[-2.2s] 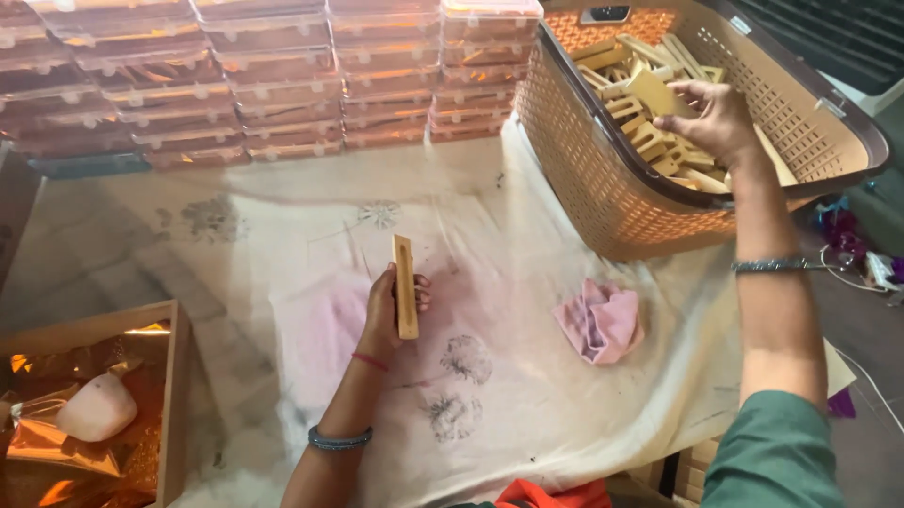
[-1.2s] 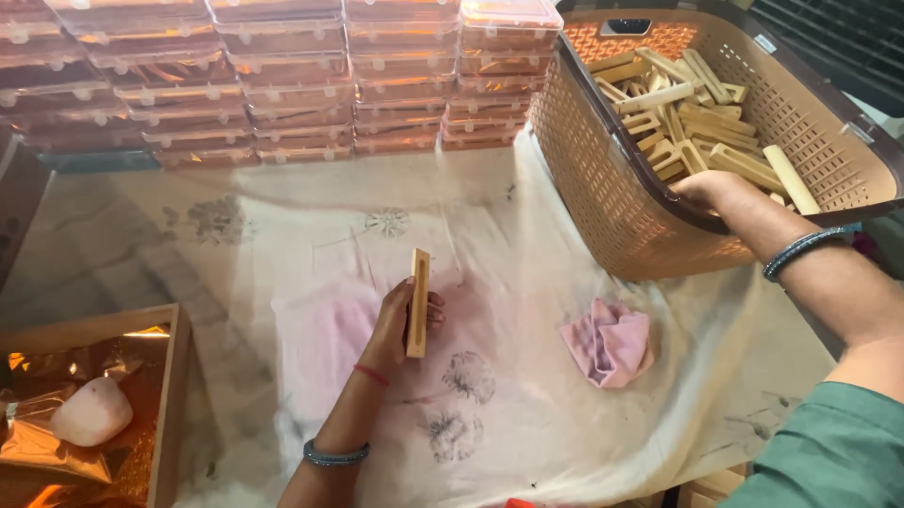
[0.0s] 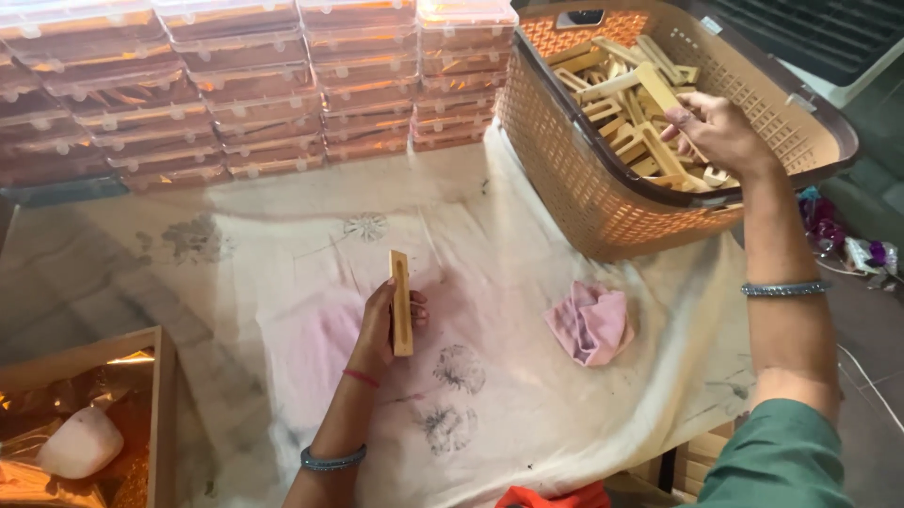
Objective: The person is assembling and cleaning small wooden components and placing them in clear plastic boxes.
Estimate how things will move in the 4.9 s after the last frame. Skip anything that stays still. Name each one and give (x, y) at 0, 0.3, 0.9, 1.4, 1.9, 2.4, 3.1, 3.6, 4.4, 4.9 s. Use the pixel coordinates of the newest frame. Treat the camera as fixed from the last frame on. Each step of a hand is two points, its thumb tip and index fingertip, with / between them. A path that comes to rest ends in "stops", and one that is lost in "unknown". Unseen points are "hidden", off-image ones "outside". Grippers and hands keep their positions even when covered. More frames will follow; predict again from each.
pink cleaning cloth: (589, 323) (589, 323) (589, 323) (589, 323) (589, 323) (589, 323) (589, 323) (594, 326) (383, 274) (404, 287)
slotted wooden piece: (401, 302) (402, 304) (411, 316) (489, 202) hidden hidden hidden hidden hidden hidden
slotted wooden piece: (670, 107) (653, 132) hidden hidden hidden hidden hidden hidden hidden hidden
slotted wooden piece: hidden hidden hidden hidden hidden (744, 72) (379, 329) (382, 327) (402, 310) (408, 322)
slotted wooden piece: hidden hidden hidden hidden hidden hidden (434, 259) (468, 264) stops
left hand: (391, 278)/(409, 285) (392, 281)/(415, 292) (404, 292)/(419, 298) (496, 209)/(499, 186) (588, 198)/(587, 144) (396, 329)/(407, 316) (356, 309)/(391, 302) (375, 318)/(380, 294) (388, 289)/(391, 265) (394, 292)/(407, 266)
right hand: (667, 117)/(661, 120) (666, 119)/(645, 144) (659, 186)/(654, 163) (682, 143)/(694, 129) (700, 149)/(687, 160) (764, 71)/(777, 46) (437, 277)/(443, 243) (593, 349)/(597, 306) (401, 282)/(391, 265) (430, 311)/(409, 298)

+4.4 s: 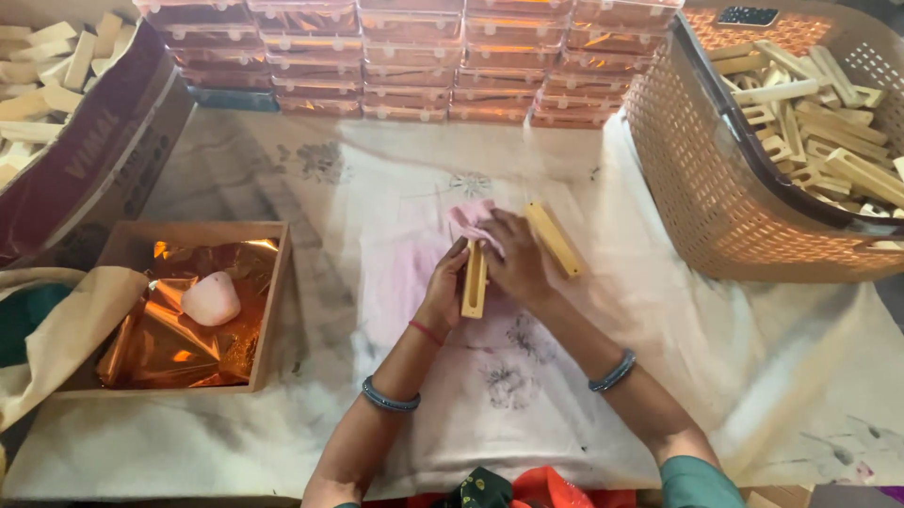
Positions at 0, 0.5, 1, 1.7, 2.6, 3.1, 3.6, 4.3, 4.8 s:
pink cleaning cloth: (475, 224) (492, 239) (463, 277) (475, 269) (498, 238) (514, 230) (481, 274) (483, 278) (535, 255)
slotted wooden piece: (475, 272) (479, 284) (456, 251) (472, 253) (481, 272) (485, 276) (478, 248) (470, 247) (494, 251)
left hand: (467, 249)/(474, 229) (474, 251)/(490, 232) (447, 237)/(453, 218) (434, 237)/(472, 226) (471, 242)/(495, 253) (479, 251)/(497, 258) (442, 240)/(487, 241) (445, 241)/(480, 256) (485, 255)/(496, 252)
right hand: (483, 242)/(479, 224) (505, 276)/(489, 258) (483, 304)/(470, 288) (472, 305)/(461, 281) (498, 271)/(492, 250) (510, 252)/(508, 236) (470, 291)/(469, 272) (466, 307)/(461, 292) (529, 241)/(528, 243)

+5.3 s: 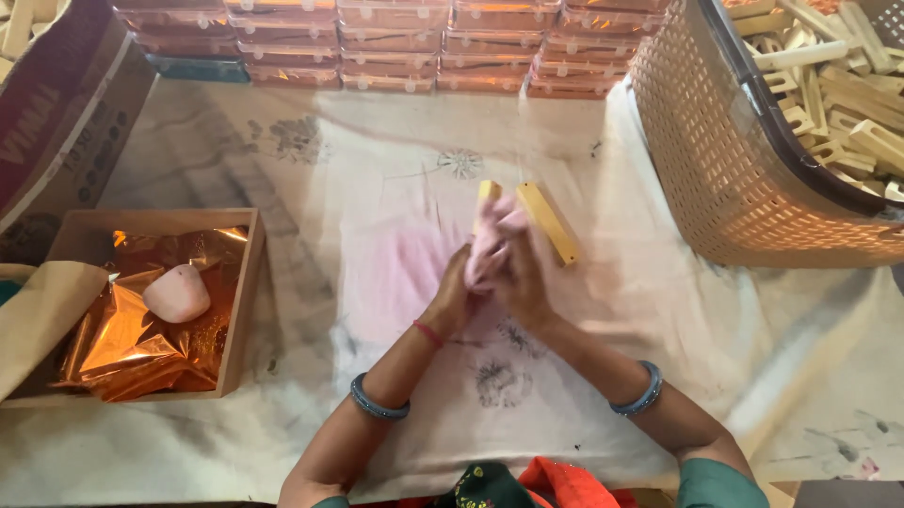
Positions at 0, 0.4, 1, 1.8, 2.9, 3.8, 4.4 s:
pink cleaning cloth: (494, 237) (494, 224) (496, 217) (517, 223) (521, 206) (481, 259) (487, 253)
slotted wooden piece: (484, 223) (480, 255) (483, 266) (493, 273) (483, 256) (471, 239) (474, 239)
left hand: (477, 242)/(498, 241) (445, 232)/(491, 233) (459, 239)/(495, 244) (484, 251)/(504, 265) (470, 238)/(487, 250) (456, 234)/(484, 240) (459, 233)/(484, 242)
right hand: (482, 260)/(489, 231) (475, 262)/(478, 236) (471, 260)/(478, 233) (504, 234)/(525, 200) (495, 245)/(500, 223) (487, 282)/(469, 262) (496, 278)/(470, 258)

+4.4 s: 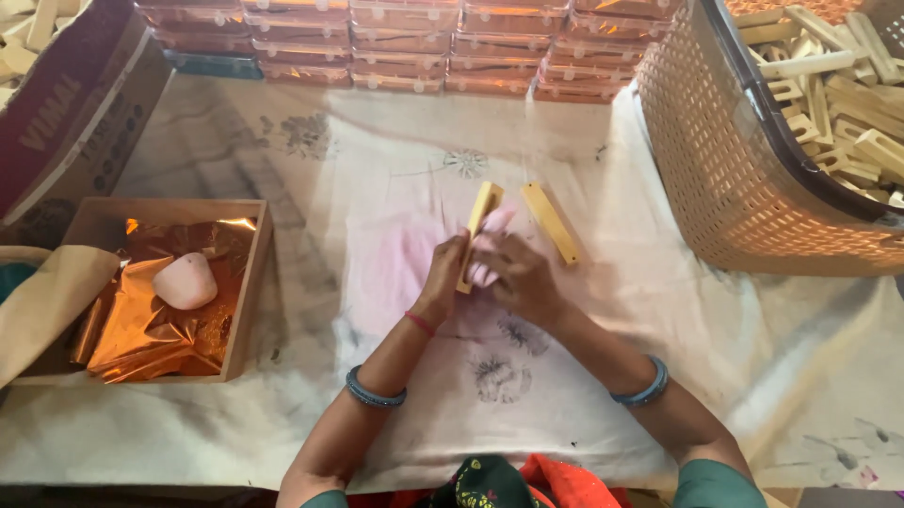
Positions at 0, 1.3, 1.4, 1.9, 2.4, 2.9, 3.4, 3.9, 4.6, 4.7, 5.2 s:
pink cleaning cloth: (489, 247) (491, 237) (471, 258) (464, 270) (481, 242) (544, 202) (473, 245) (516, 226) (456, 296) (453, 301) (501, 231)
slotted wooden piece: (476, 234) (475, 238) (456, 225) (447, 226) (479, 245) (499, 255) (465, 240) (485, 273) (443, 227) (443, 227) (468, 253)
left hand: (462, 228)/(486, 237) (467, 233)/(479, 241) (447, 226)/(459, 233) (442, 226)/(449, 211) (451, 221)/(488, 221) (501, 253)/(514, 255) (441, 217)/(480, 225) (495, 253)/(503, 261) (431, 219)/(457, 235) (439, 220)/(457, 225) (465, 229)/(484, 250)
right hand: (498, 273)/(472, 252) (484, 243)/(490, 236) (469, 271)/(476, 256) (468, 296)/(453, 262) (484, 264)/(476, 229) (536, 202)/(537, 199) (484, 278)/(476, 238) (512, 226)/(515, 204) (456, 304)/(454, 273) (460, 309)/(454, 280) (505, 249)/(491, 213)

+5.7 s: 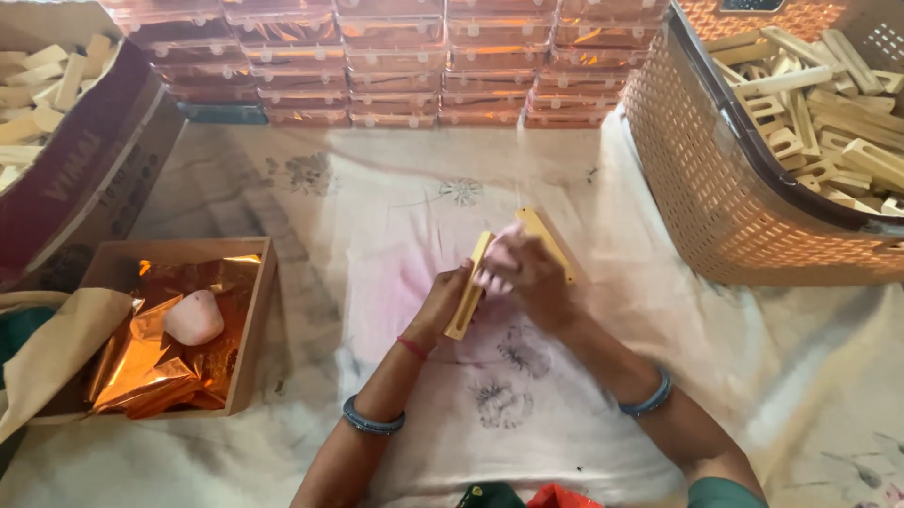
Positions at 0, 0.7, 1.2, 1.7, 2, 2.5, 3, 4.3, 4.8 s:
pink cleaning cloth: (500, 260) (458, 310) (527, 269) (478, 288) (463, 318) (545, 239) (505, 264) (528, 238) (468, 301)
slotted wooden piece: (469, 285) (459, 259) (488, 291) (456, 267) (449, 260) (410, 258) (413, 278) stops
slotted wooden piece: (547, 246) (547, 246) (547, 246) (547, 246) (547, 246) (537, 232) (478, 271) (492, 293) (472, 257)
left hand: (465, 259)/(485, 281) (424, 248)/(470, 245) (500, 282)/(509, 264) (443, 246)/(467, 243) (437, 240)/(451, 240) (411, 248)/(398, 225) (464, 256)/(495, 262) (484, 263)/(508, 285) (431, 253)/(477, 257)
right hand: (496, 284)/(483, 269) (462, 343)/(444, 303) (522, 241)/(514, 238) (476, 298)/(480, 269) (461, 325)/(462, 291) (530, 264)/(542, 235) (496, 276)/(499, 249) (513, 258)/(518, 233) (469, 334)/(451, 305)

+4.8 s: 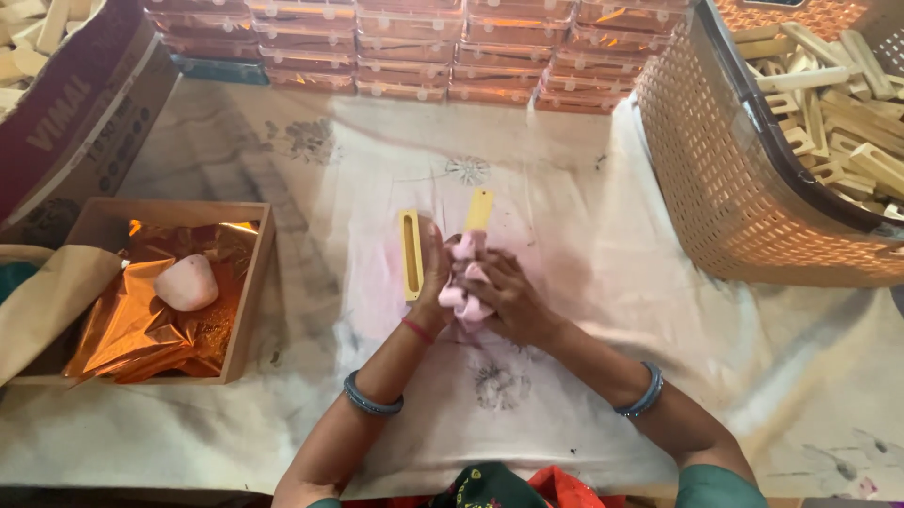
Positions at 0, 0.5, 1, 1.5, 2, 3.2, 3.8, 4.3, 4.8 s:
pink cleaning cloth: (468, 279) (508, 239) (525, 222) (516, 217) (528, 217) (494, 259) (542, 234) (489, 286) (512, 232)
slotted wooden piece: (476, 234) (484, 259) (492, 267) (484, 250) (486, 250) (469, 236) (507, 261) (465, 232) (483, 253)
left hand: (431, 228)/(478, 236) (479, 239)/(496, 244) (501, 263)/(506, 273) (476, 240)/(494, 258) (479, 242)/(491, 245) (438, 225)/(478, 221) (505, 262)/(507, 272) (451, 230)/(471, 239) (473, 238)/(494, 238)
right hand: (467, 313)/(450, 283) (508, 249)/(509, 228) (510, 243)/(518, 222) (500, 255)/(507, 203) (507, 241)/(509, 239) (508, 282)/(489, 270) (546, 214)/(536, 214) (480, 282)/(486, 243) (519, 253)/(499, 229)

